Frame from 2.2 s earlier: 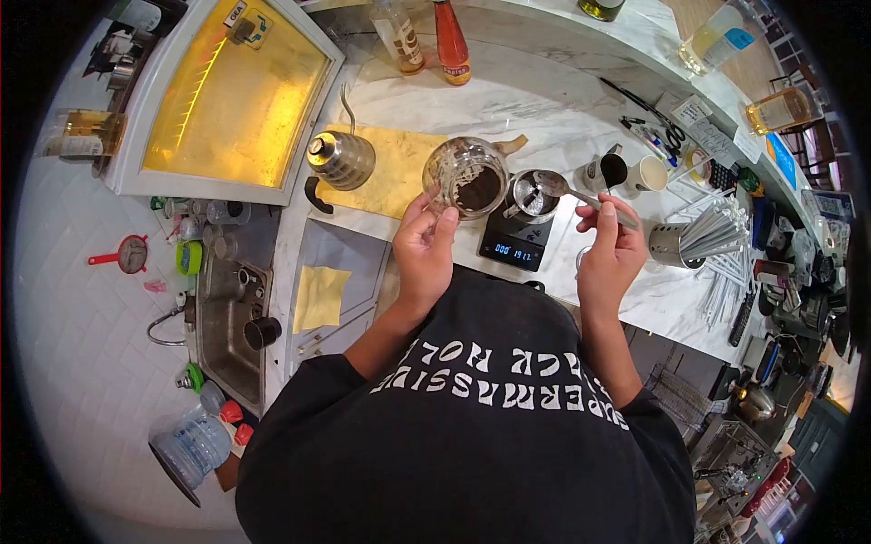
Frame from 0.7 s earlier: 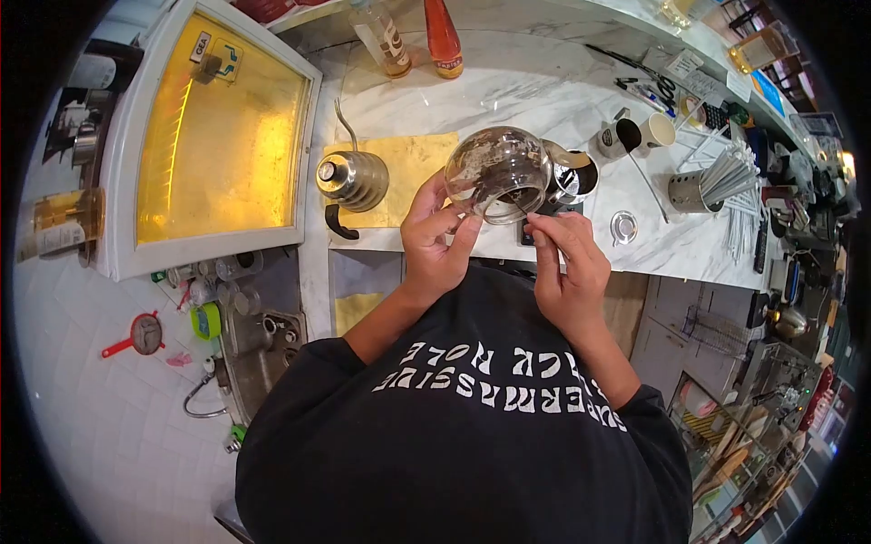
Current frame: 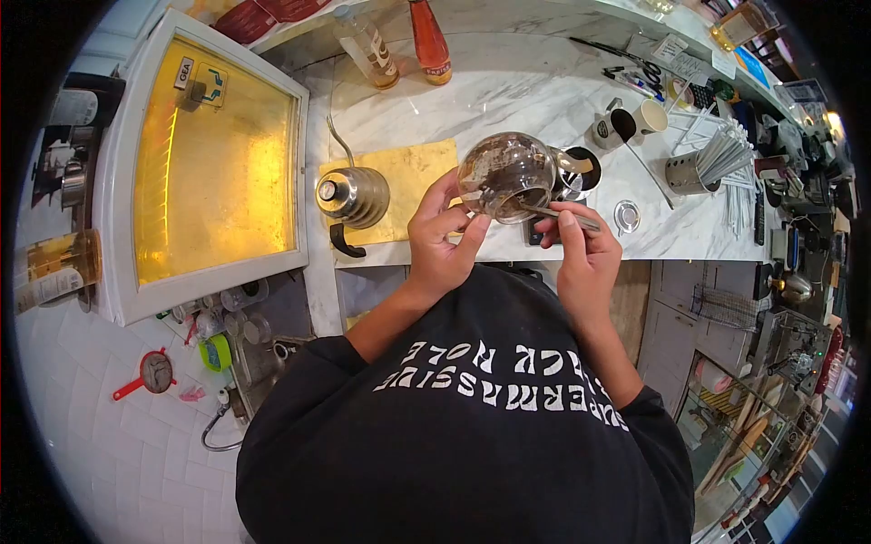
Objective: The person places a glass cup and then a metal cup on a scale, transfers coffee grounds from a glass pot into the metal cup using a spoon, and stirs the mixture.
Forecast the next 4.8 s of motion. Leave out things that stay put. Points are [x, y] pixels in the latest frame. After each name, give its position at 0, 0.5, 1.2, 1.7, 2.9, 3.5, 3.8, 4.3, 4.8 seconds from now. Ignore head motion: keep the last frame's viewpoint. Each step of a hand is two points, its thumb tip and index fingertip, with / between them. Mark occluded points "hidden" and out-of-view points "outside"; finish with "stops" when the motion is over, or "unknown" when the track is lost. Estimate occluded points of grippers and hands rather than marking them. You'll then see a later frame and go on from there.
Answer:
metal spoon: [544, 211] [571, 194] [605, 175] [536, 212] [551, 202] [597, 180] [606, 204] [525, 226] [522, 234]
left hand: [486, 218]/[484, 220] [495, 197]/[490, 208] [480, 195]/[485, 203] [494, 219]/[492, 229] [493, 207]/[490, 212] [480, 193]/[484, 202] [477, 203]/[484, 209] [484, 223]/[480, 234] [483, 231]/[476, 244]
right hand: [565, 214]/[551, 204] [601, 198]/[586, 189] [615, 206]/[616, 191] [549, 234]/[548, 219] [579, 209]/[563, 198] [613, 207]/[608, 189] [619, 238]/[621, 218] [537, 254]/[535, 234] [536, 260]/[533, 243]

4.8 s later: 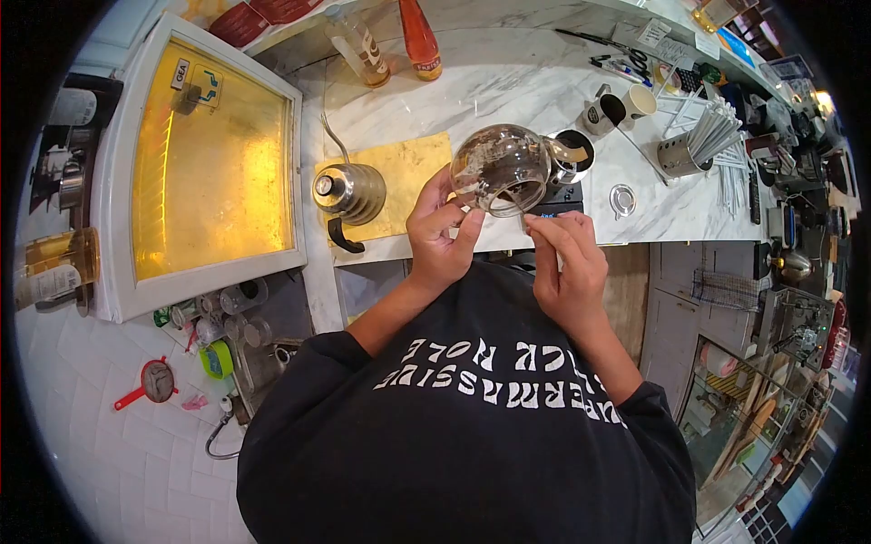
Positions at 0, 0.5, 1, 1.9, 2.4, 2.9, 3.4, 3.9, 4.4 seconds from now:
metal spoon: [520, 209] [530, 217] [544, 200] [602, 165] [526, 211] [526, 211] [530, 221] [526, 221] [592, 202]
left hand: [481, 210]/[474, 224] [489, 214]/[486, 217] [495, 206]/[491, 208] [479, 198]/[478, 206] [491, 219]/[485, 229] [483, 216]/[478, 227] [488, 223]/[479, 233] [482, 223]/[482, 222] [482, 195]/[480, 201]
right hand: [535, 236]/[532, 216] [546, 228]/[534, 215] [574, 204]/[555, 195] [611, 197]/[611, 178] [543, 238]/[536, 218] [543, 239]/[538, 217] [542, 245]/[539, 227] [548, 222]/[528, 212] [620, 215]/[601, 199]

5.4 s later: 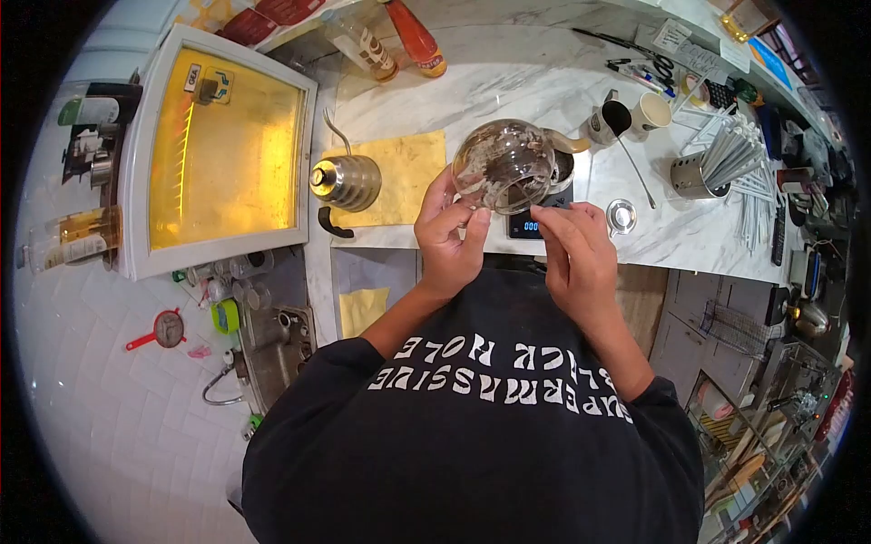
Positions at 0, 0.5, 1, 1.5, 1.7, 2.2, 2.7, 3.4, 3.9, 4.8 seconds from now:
round glass teapot: [505, 165] [506, 165] [509, 158] [516, 150] [515, 147] [472, 133] [484, 137] [513, 149] [517, 154] [500, 144]
metal spoon: [528, 201] [535, 202] [540, 192] [545, 185] [551, 175] [596, 163] [590, 170] [543, 180] [544, 187] [559, 177]
left hand: [483, 209]/[486, 209] [491, 208]/[494, 207] [496, 203]/[491, 214] [504, 194]/[502, 193] [505, 190]/[503, 187] [467, 170]/[475, 182] [476, 176]/[485, 184] [500, 191]/[502, 187] [503, 195]/[497, 208] [489, 185]/[487, 186]
right hand: [546, 228]/[538, 208] [550, 227]/[543, 207] [557, 213]/[551, 196] [566, 185]/[546, 179] [574, 173]/[553, 168] [614, 174]/[601, 161] [606, 196]/[603, 180] [566, 208]/[558, 187] [562, 213]/[556, 193] [594, 177]/[568, 170]

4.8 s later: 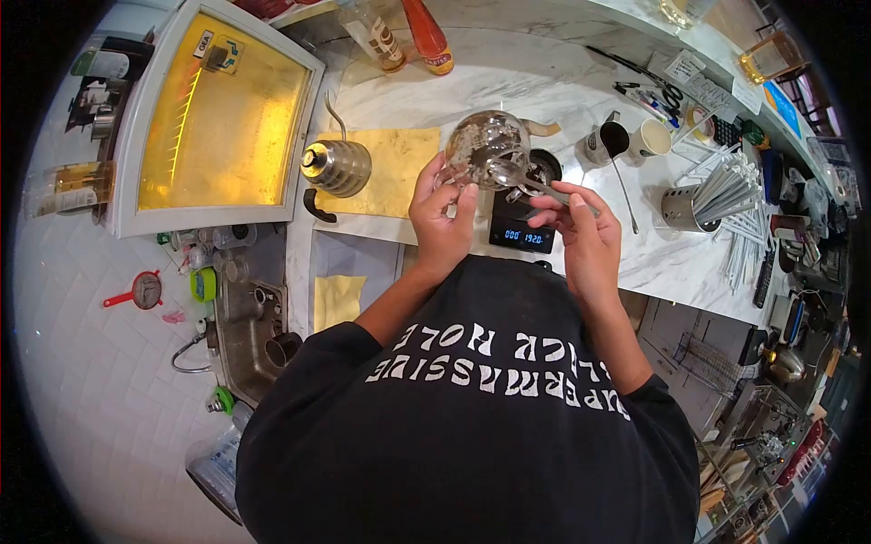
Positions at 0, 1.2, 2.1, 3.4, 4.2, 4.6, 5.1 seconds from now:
round glass teapot: [489, 150] [494, 155] [506, 166] [492, 159] [490, 163] [496, 170] [505, 168]
metal spoon: [542, 189] [518, 189] [535, 194] [523, 195] [508, 202] [518, 201] [521, 215]
left hand: [472, 188]/[470, 189] [477, 193]/[469, 206] [481, 199]/[474, 209] [469, 193]/[465, 206] [468, 200]/[461, 215] [472, 207]/[461, 219] [486, 205]/[474, 216]
right hand: [577, 194]/[552, 184] [533, 218]/[526, 197] [561, 192]/[542, 188] [539, 216]/[534, 199] [523, 226]/[516, 207] [530, 225]/[526, 209] [534, 225]/[525, 215]

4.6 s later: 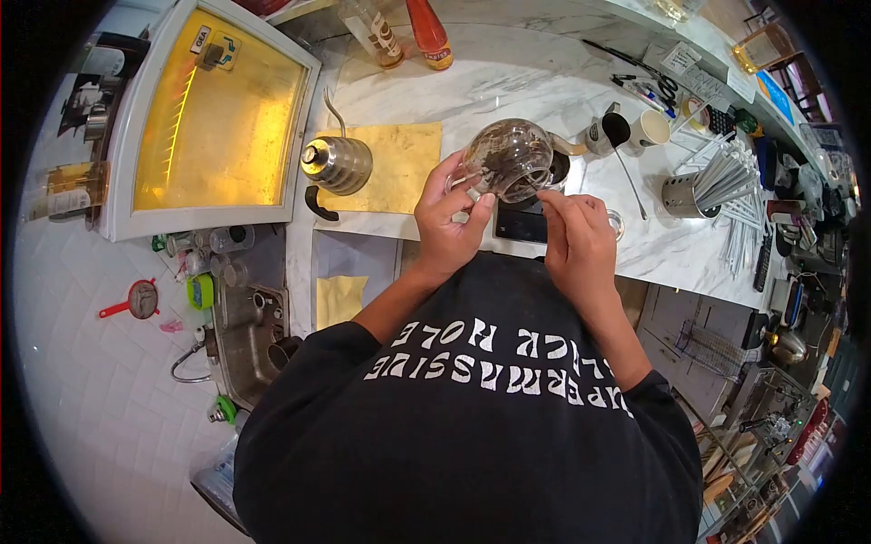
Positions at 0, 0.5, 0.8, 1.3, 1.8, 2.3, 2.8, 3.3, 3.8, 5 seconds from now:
round glass teapot: [509, 159] [519, 156] [511, 155] [470, 132] [470, 140] [468, 162] [456, 177] [453, 188] [463, 196] [451, 158]
metal spoon: [535, 188] [537, 203] [535, 189] [591, 183] [574, 171] [487, 201] [463, 211] [458, 230] [479, 229] [565, 203]
left hand: [486, 196]/[475, 209] [501, 194]/[488, 206] [495, 192]/[486, 201] [453, 165]/[450, 174] [447, 170]/[444, 183] [435, 196]/[429, 207] [426, 212]/[422, 222] [417, 221]/[415, 233] [432, 229]/[420, 236] [427, 185]/[423, 199]
right hand: [547, 212]/[543, 195] [551, 212]/[540, 203] [564, 191]/[546, 187] [617, 199]/[605, 189] [584, 198]/[582, 184] [498, 233]/[493, 214] [479, 240]/[468, 219] [473, 250]/[467, 235] [493, 235]/[484, 225] [596, 223]/[587, 210]

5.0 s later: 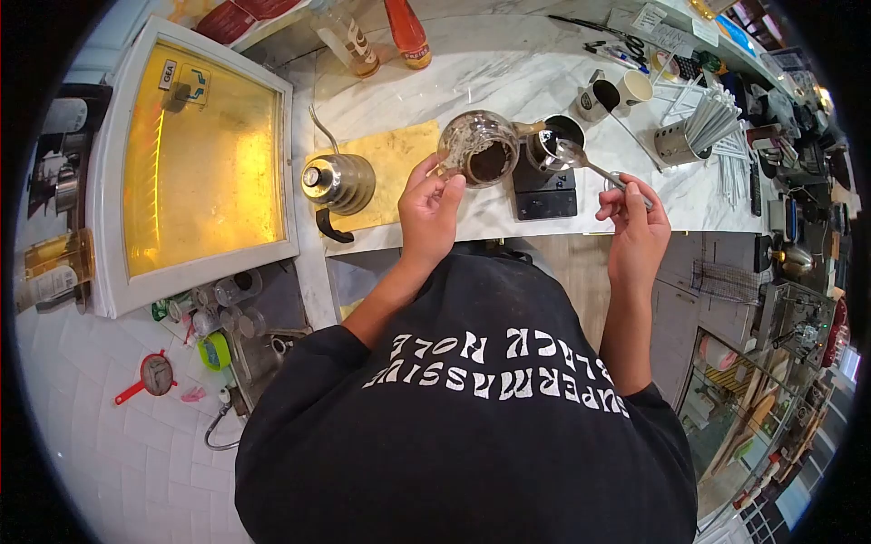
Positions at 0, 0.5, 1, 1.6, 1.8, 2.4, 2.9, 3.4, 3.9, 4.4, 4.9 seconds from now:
round glass teapot: [479, 148] [468, 153] [474, 154] [488, 170] [488, 171] [491, 163] [486, 143] [481, 143] [466, 147] [471, 155] [482, 165]
metal spoon: [599, 171] [602, 148] [596, 148] [517, 205] [513, 207] [510, 203] [555, 183] [589, 153] [584, 178] [500, 191] [501, 210]
left hand: [462, 179]/[457, 195] [451, 184]/[450, 200] [456, 187]/[455, 200] [466, 210]/[456, 226] [468, 212]/[455, 228] [474, 203]/[464, 214] [470, 179]/[462, 193] [466, 175]/[462, 186] [452, 183]/[448, 195] [450, 196]/[447, 211] [468, 206]/[454, 221]
right hand: [632, 184]/[620, 174] [617, 168]/[611, 157] [610, 176]/[607, 160] [537, 224]/[533, 211] [532, 226]/[527, 212] [537, 208]/[521, 203] [591, 201]/[575, 189] [597, 176]/[597, 160] [598, 202]/[597, 184] [526, 220]/[517, 199] [524, 229]/[515, 210]

